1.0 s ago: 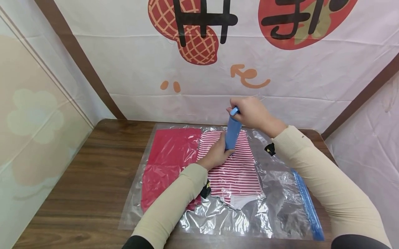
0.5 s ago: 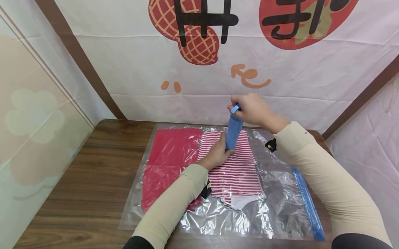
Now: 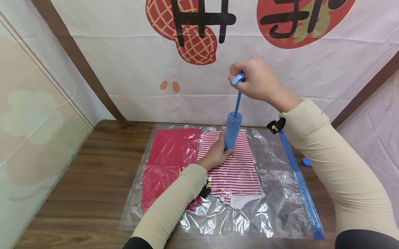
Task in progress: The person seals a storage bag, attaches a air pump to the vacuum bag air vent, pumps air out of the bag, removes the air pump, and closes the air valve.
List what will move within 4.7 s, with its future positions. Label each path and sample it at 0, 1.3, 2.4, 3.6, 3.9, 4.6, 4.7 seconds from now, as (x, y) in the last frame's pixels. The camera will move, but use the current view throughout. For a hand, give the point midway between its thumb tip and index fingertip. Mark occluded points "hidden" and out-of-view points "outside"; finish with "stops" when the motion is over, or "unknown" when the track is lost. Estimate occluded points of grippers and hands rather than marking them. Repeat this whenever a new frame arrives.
right hand: (226, 80) (231, 60) (224, 112) (232, 64) (234, 54) (233, 65) (231, 72)

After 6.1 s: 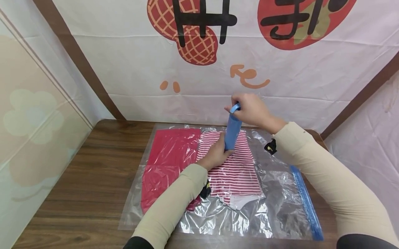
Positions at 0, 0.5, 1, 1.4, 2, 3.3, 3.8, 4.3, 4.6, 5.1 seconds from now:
right hand: (223, 109) (228, 90) (234, 70) (236, 59) (237, 55) (224, 111) (221, 108) (223, 119) stops

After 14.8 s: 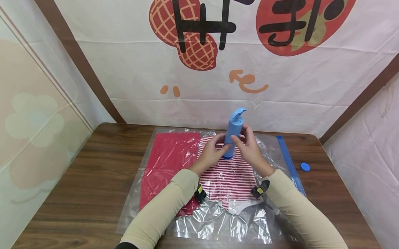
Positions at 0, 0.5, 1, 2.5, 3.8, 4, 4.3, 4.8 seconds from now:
blue hand air pump: (233, 136) (232, 136) (232, 135) (233, 134) (221, 127) (215, 125) (204, 123) (176, 124)
left hand: (221, 139) (222, 138) (222, 140) (222, 141) (211, 134) (204, 132) (194, 130) (166, 131)
right hand: (227, 129) (225, 130) (226, 129) (227, 128) (232, 133) (231, 143) (230, 160) (231, 166)

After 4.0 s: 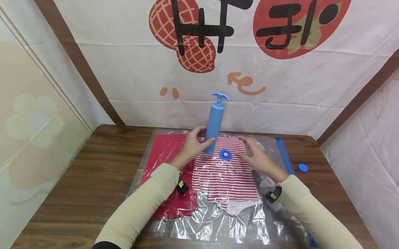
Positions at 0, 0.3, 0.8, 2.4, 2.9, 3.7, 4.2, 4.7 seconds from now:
blue hand air pump: (214, 126) (203, 124) (176, 125) hidden (114, 153) stops
left hand: (203, 133) (193, 131) (165, 132) unknown
right hand: (229, 144) (229, 161) (229, 167) (229, 167) unknown

